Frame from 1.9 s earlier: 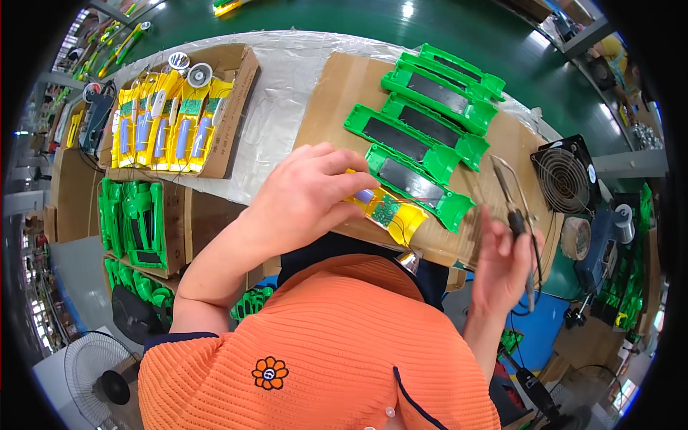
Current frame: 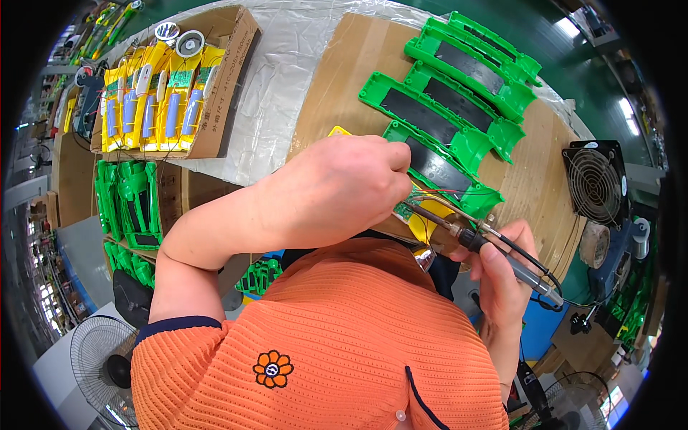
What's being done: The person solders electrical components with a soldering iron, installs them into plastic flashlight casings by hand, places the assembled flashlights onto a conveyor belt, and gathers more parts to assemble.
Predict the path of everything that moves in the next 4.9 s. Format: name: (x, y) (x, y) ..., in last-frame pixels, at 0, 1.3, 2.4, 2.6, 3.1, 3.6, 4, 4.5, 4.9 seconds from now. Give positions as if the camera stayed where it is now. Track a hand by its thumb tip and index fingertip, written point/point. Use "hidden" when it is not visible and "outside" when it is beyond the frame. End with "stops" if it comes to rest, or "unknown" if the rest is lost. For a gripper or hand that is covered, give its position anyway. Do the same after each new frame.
soldering iron: (475, 241) (539, 253) (497, 223) (493, 224) (492, 223) (497, 224) (515, 231) (523, 243) (511, 230)
green casing with solar panel: (441, 172) (476, 201) (458, 200) (456, 201) (458, 200) (458, 200) (461, 200) (466, 201) (465, 192)
left hand: (384, 199)/(387, 191) (438, 208)/(450, 196) (417, 168)/(418, 172) (416, 168)/(415, 169) (418, 166)/(415, 168) (420, 166)/(415, 168) (422, 165)/(413, 164) (408, 167)/(408, 163) (437, 210)/(438, 205)
right hand: (486, 246)/(497, 243) (555, 263)/(550, 258) (507, 227)/(515, 225) (502, 227)/(511, 225) (502, 225)/(510, 224) (507, 226)/(513, 225) (525, 235)/(528, 232) (535, 252)/(533, 245) (525, 237)/(520, 237)

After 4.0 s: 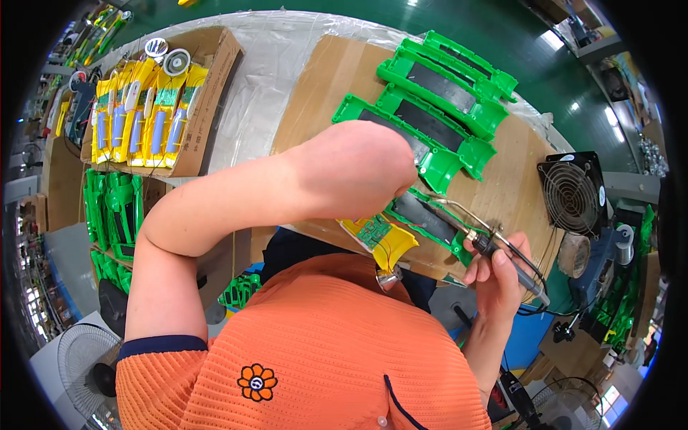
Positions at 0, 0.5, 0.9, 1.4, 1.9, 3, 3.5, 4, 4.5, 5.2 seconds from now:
soldering iron: (486, 246) (494, 258) (480, 246) (490, 263) (479, 262) (474, 234) (483, 236) (519, 202) (532, 192) (475, 166)
green casing with solar panel: (428, 219) (429, 219) (426, 208) (433, 218) (437, 226) (401, 181) stops
left hand: (391, 185)/(383, 185) (377, 188)/(377, 184) (405, 229)/(405, 225) (408, 214)/(399, 211) (414, 213)/(403, 210) (382, 192)/(376, 189) (384, 182)/(380, 176) (487, 222)/(488, 218) (527, 200)/(531, 197) (472, 170)/(479, 169)
right hand: (496, 250)/(500, 247) (507, 266)/(505, 260) (495, 253)/(490, 252) (502, 270)/(507, 265) (485, 268)/(495, 265) (474, 239)/(473, 241) (482, 235)/(482, 235) (521, 211)/(513, 193) (495, 268)/(524, 207) (611, 312)/(611, 312)

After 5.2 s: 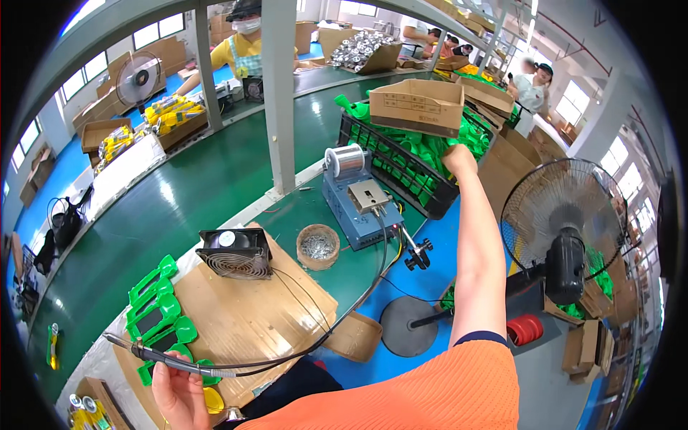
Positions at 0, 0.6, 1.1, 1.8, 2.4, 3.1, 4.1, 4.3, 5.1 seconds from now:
soldering iron: (159, 357) (159, 363) (200, 404) (202, 409) (207, 408) (206, 408) (202, 416) (201, 415) (191, 398)
empty green casing frame: (446, 147) (474, 152) (247, 330) (216, 320) (221, 316) (166, 360) (167, 363) (165, 346) (467, 152)
left hand: (157, 362)/(166, 352) (158, 367)/(168, 358) (220, 418)/(216, 405) (221, 421)/(217, 408) (224, 418)/(223, 407) (227, 424)/(224, 414) (222, 428)/(218, 413) (223, 427)/(217, 414) (209, 407)/(211, 397)
right hand: (445, 157)/(447, 155) (485, 155)/(486, 156) (267, 326)/(262, 323) (238, 319)/(235, 320) (257, 330)/(247, 297) (205, 363)/(177, 330) (186, 338)/(181, 332) (184, 314)/(179, 311) (475, 167)/(476, 168)

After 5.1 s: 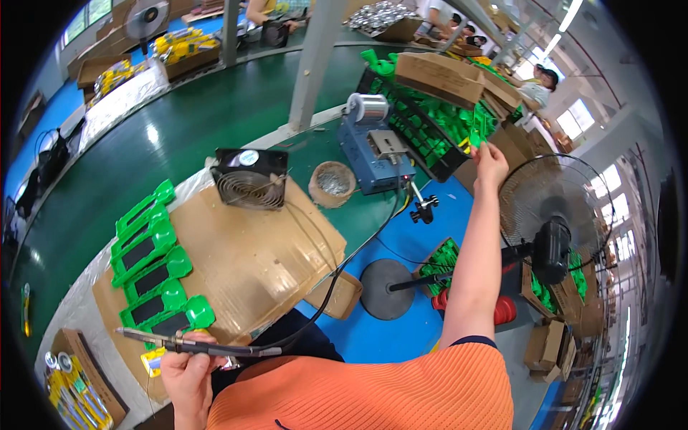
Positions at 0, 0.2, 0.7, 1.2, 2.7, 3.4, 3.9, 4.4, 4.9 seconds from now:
soldering iron: (185, 345) (199, 336) (219, 277) (273, 229) (249, 332) (251, 316) (256, 271) (262, 268) (265, 268)
yellow flashlight casing with battery: (156, 361) (156, 361) (156, 361) (156, 361) (156, 361) (156, 361) (180, 359) (176, 350) (87, 236)
green casing with solar panel: (177, 322) (177, 322) (177, 322) (177, 322) (177, 322) (177, 322) (187, 323) (172, 328) (80, 231)
left hand: (205, 355)/(207, 343) (209, 344)/(215, 334) (233, 294)/(252, 296) (201, 376)/(197, 371) (190, 358)/(187, 354) (189, 356)/(187, 356) (163, 334)/(157, 318) (178, 366)/(156, 330) (86, 248)/(70, 224)
right hand: (483, 141)/(483, 143) (475, 115)/(473, 111) (257, 317)/(249, 241) (314, 256)/(289, 229) (249, 331)/(257, 319) (251, 316)/(260, 305) (263, 267)/(264, 270) (267, 268)/(271, 264) (269, 269)/(273, 263)

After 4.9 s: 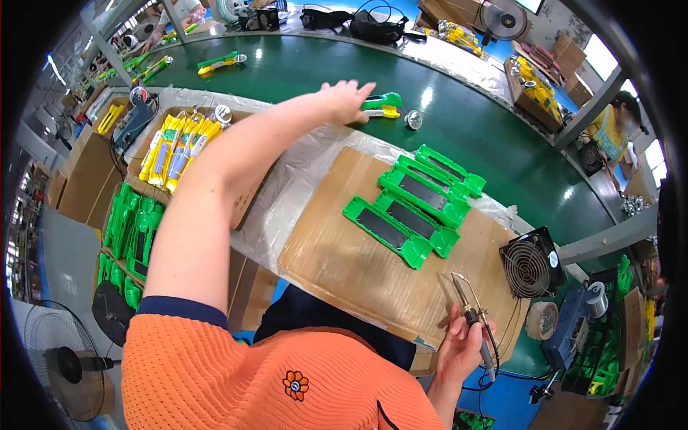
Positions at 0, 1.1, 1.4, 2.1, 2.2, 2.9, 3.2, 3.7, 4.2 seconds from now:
soldering iron: (474, 318) (487, 316) (483, 309) (461, 315) (447, 329) (418, 309) (409, 306) (403, 303) (403, 302)
yellow flashlight casing with battery: (376, 112) (339, 115) (339, 115) (339, 115) (339, 115) hidden hidden hidden hidden
green casing with solar panel: (376, 101) (338, 106) (338, 106) (338, 106) hidden hidden hidden hidden hidden
yellow flashlight casing with battery: hidden (196, 134) (183, 144) (344, 257) (347, 261) (345, 264) (345, 264) (351, 267) (351, 267)
left hand: (363, 114)/(371, 85) (216, 146)/(202, 144) (182, 160)/(170, 153) (333, 259)/(350, 240) (342, 264)/(356, 250) (342, 266)/(353, 260) (342, 268)/(341, 263) (344, 262)/(339, 262) (344, 262)/(339, 262)
right hand: (477, 323)/(480, 322) (495, 322)/(484, 320) (490, 315)/(482, 322) (464, 328)/(470, 317) (451, 336)/(459, 325) (425, 315)/(433, 310) (416, 308)/(425, 306) (409, 306)/(416, 304) (409, 304)/(416, 304)

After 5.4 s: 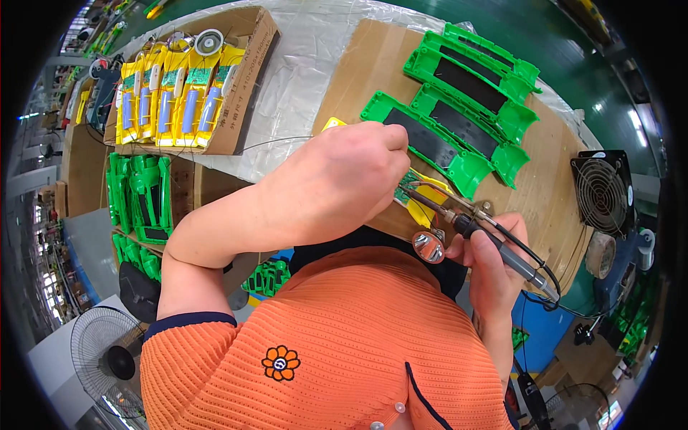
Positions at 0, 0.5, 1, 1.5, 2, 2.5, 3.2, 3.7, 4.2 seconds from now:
soldering iron: (469, 228) (510, 241) (537, 242) (537, 235) (518, 219) (505, 225) (503, 220) (507, 223) (531, 240)
yellow flashlight casing with battery: (404, 186) (404, 186) (405, 187) (402, 208) stops
green casing with solar panel: (426, 141) (426, 141) (426, 141) (413, 128) (458, 192) (464, 198) stops
left hand: (389, 181)/(385, 174) (389, 183)/(385, 175) (383, 185)/(384, 174) (457, 198)/(473, 191) (423, 165)/(426, 156) (428, 163)/(424, 165) (437, 159)/(428, 161) (437, 160)/(429, 162) (427, 160)/(421, 161)
right hand: (476, 234)/(486, 230) (523, 249)/(526, 245) (551, 255)/(548, 242) (548, 246)/(547, 238) (530, 229)/(530, 224) (516, 228)/(517, 227) (512, 223)/(515, 223) (517, 226)/(517, 225) (540, 247)/(540, 246)

